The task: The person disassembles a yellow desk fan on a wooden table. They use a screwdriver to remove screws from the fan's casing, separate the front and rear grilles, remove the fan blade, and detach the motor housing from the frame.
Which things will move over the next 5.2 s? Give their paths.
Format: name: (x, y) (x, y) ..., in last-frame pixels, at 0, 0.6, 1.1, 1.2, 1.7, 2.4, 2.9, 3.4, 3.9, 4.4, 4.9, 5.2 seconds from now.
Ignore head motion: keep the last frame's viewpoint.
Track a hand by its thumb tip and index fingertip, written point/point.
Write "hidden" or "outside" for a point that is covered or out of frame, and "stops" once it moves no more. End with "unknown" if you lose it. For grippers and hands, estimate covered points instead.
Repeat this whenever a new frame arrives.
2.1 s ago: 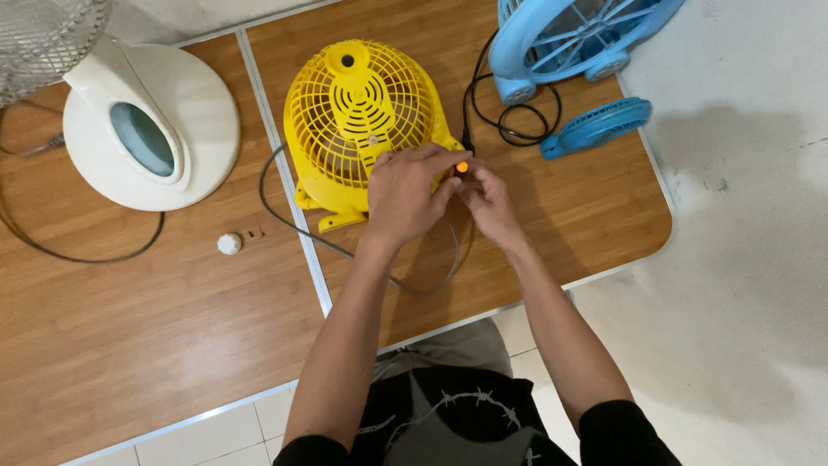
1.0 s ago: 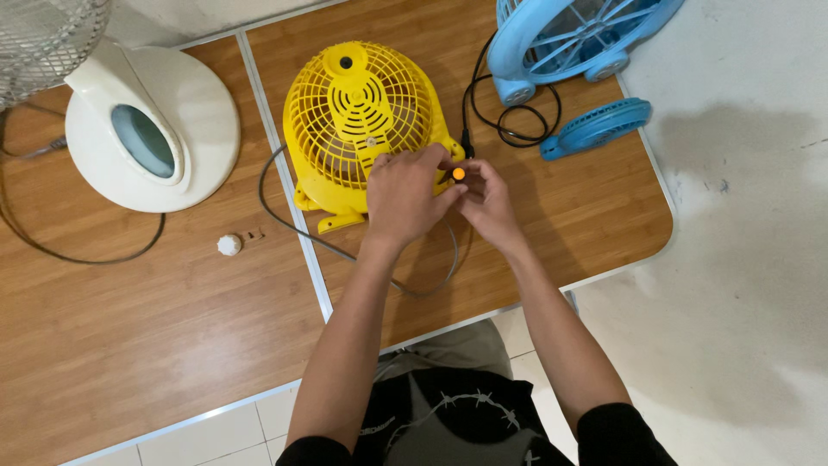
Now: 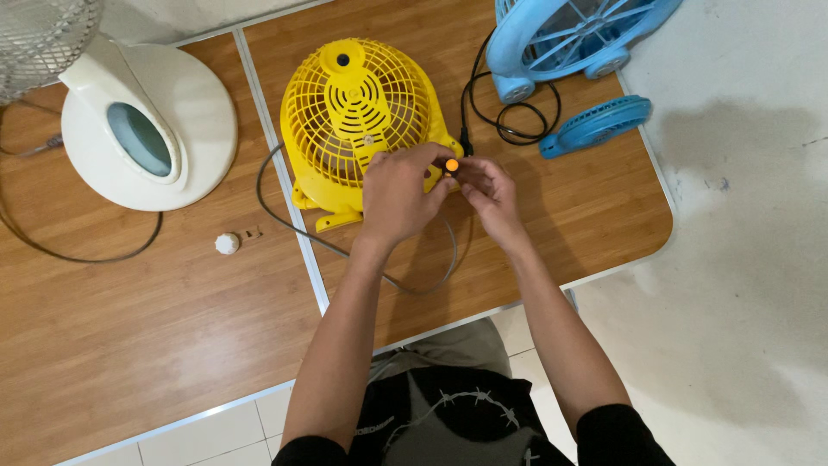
right hand: (465, 186)/(460, 161) (465, 187)/(459, 166) (447, 188)/(451, 169) (450, 186)/(452, 169) (462, 184)/(453, 162) (466, 187)/(459, 167) (451, 187)/(450, 169) (469, 186)/(460, 164) (472, 188)/(464, 168) (456, 191)/(457, 170) (456, 184)/(451, 169) (467, 184)/(457, 164)

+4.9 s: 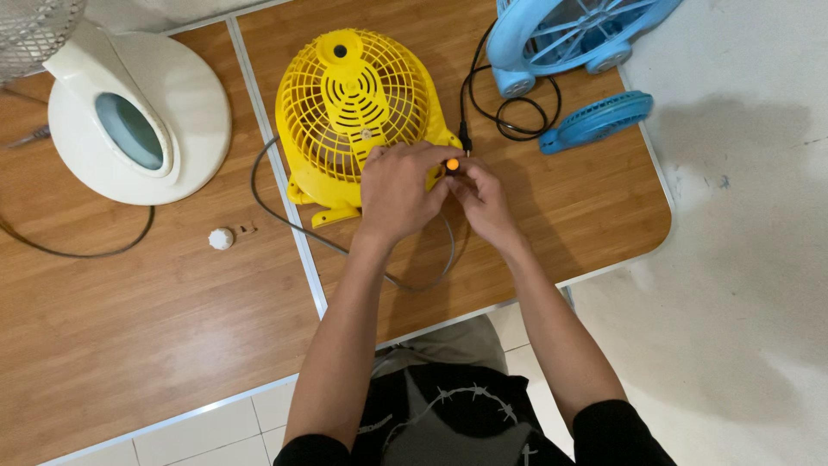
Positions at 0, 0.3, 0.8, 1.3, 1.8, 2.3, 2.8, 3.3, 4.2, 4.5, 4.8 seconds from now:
black and orange screwdriver: (452, 167) (449, 167) (444, 158) (441, 158) (323, 170) (216, 238) (224, 257) (223, 257) (335, 160) (373, 157) (372, 158)
small screw: hidden hidden hidden hidden (405, 169) (258, 241) (239, 231) (240, 234) hidden hidden hidden
left hand: (448, 182)/(459, 158) (451, 179)/(453, 156) (446, 170)/(447, 145) (442, 166)/(438, 140) (302, 153)/(305, 127) (219, 229)/(212, 220) (228, 253)/(213, 240) (226, 254)/(213, 241) (352, 167)/(331, 141) (387, 162)/(371, 141) (384, 155)/(373, 158)
right hand: (453, 182)/(447, 166) (463, 182)/(453, 161) (465, 183)/(457, 162) (454, 183)/(455, 175) (415, 175)/(409, 166) (261, 240)/(264, 235) (246, 227)/(244, 225) (253, 224)/(242, 218) (404, 166)/(394, 137) (457, 170)/(456, 133) (455, 175)/(455, 134)

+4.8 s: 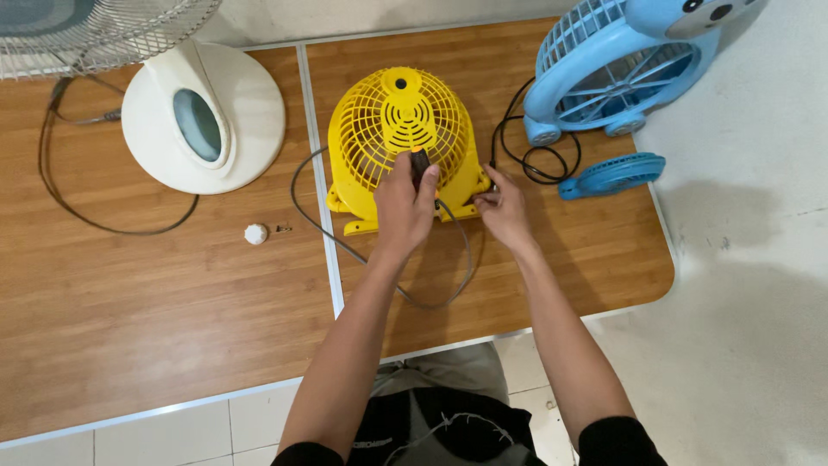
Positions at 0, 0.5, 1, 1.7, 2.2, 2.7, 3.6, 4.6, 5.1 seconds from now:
black and orange screwdriver: (420, 168) (422, 189) (498, 168) (501, 169) (502, 172) (503, 174) (509, 174) (510, 172) (503, 176)
yellow desk fan: (404, 148) (407, 163) (409, 169) (421, 156) stops
left hand: (433, 166)/(421, 168) (438, 185)/(424, 184) (503, 184)/(505, 153) (505, 179)/(515, 150) (505, 173)/(516, 150) (504, 171)/(512, 163) (515, 172)/(520, 160) (514, 170)/(525, 154) (524, 180)/(502, 162)
right hand: (480, 200)/(484, 164) (482, 221)/(487, 187) (498, 189)/(495, 185) (505, 192)/(496, 177) (502, 191)/(494, 179) (506, 193)/(495, 180) (504, 193)/(500, 172) (502, 191)/(497, 173) (493, 192)/(500, 180)

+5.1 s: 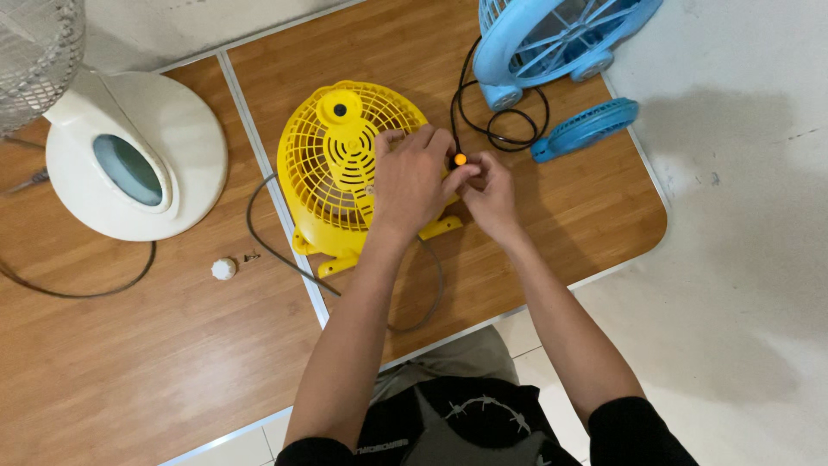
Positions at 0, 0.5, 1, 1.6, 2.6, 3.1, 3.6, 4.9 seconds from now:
black and orange screwdriver: (458, 162) (458, 156) (461, 151) (458, 160) (459, 159) (454, 157) (446, 148) (194, 290)
small screw: hidden hidden hidden hidden hidden hidden (457, 177) (220, 267)
left hand: (477, 169)/(450, 152) (464, 162)/(461, 148) (468, 164)/(465, 133) (473, 167)/(447, 153) (460, 170)/(468, 138) (460, 170)/(449, 154) (453, 156)/(438, 136) (216, 283)/(204, 270)
right hand: (455, 177)/(460, 163) (464, 176)/(461, 153) (465, 174)/(461, 156) (456, 184)/(463, 165) (465, 179)/(454, 158) (458, 187)/(460, 175) (461, 177)/(462, 171) (228, 264)/(207, 242)

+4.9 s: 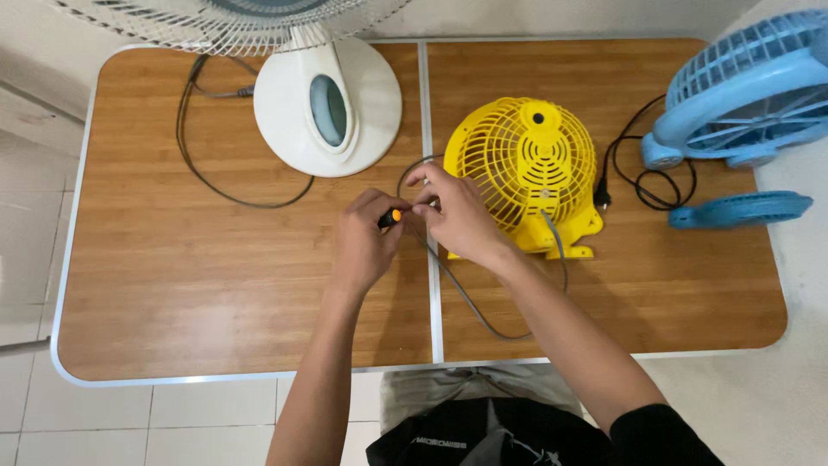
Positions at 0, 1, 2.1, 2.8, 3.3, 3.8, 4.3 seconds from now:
black and orange screwdriver: (388, 219) (380, 216) (499, 192) (510, 226) (513, 221) (510, 210) (510, 171)
yellow desk fan: (523, 175) (523, 175) (526, 168) (536, 161) (532, 165) (538, 157) (544, 141)
left hand: (405, 220)/(406, 205) (389, 219)/(384, 201) (529, 209)/(483, 150) (534, 224)/(496, 190) (526, 218)/(501, 192) (513, 207)/(499, 184) (498, 171)/(496, 150)
right hand: (419, 208)/(414, 183) (408, 212)/(400, 189) (561, 207)/(597, 143) (575, 202)/(620, 164) (559, 207)/(606, 149) (561, 200)/(614, 149) (557, 183)/(621, 143)

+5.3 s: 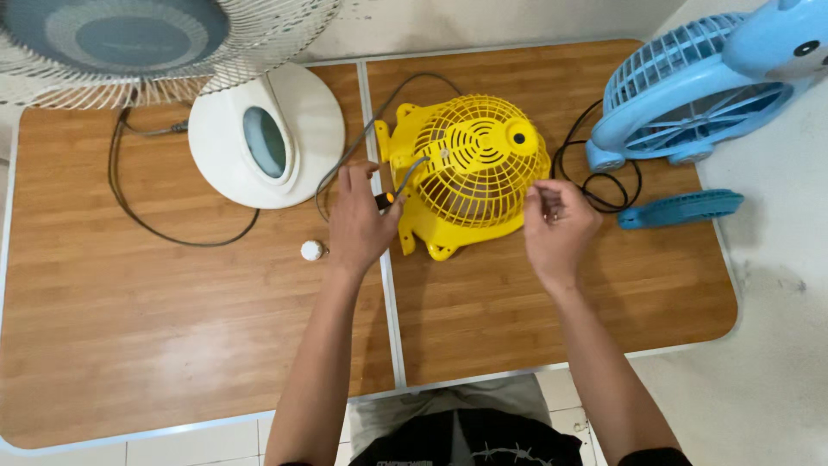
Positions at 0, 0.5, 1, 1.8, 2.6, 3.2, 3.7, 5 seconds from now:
black and orange screwdriver: (383, 201) (354, 259) (339, 263) (335, 279) stops
yellow desk fan: (466, 170) (466, 170) (466, 170) (483, 162) (501, 144) (452, 149) (445, 154) (445, 140)
yellow front grille: hidden hidden hidden hidden (578, 140) (509, 143) (496, 147) (542, 150)
left hand: (401, 199)/(373, 169) (360, 272)/(359, 247) (354, 273)/(359, 252) (493, 240)/(511, 195) (522, 242)/(499, 166) (493, 234)/(432, 177) (488, 236)/(415, 181) (463, 219)/(407, 145)
right hand: (531, 188)/(534, 183) (375, 263)/(370, 245) (420, 259)/(416, 250) (535, 205)/(528, 195) (544, 201)/(559, 164) (486, 206)/(508, 161) (476, 211)/(505, 161) (525, 219)/(537, 178)

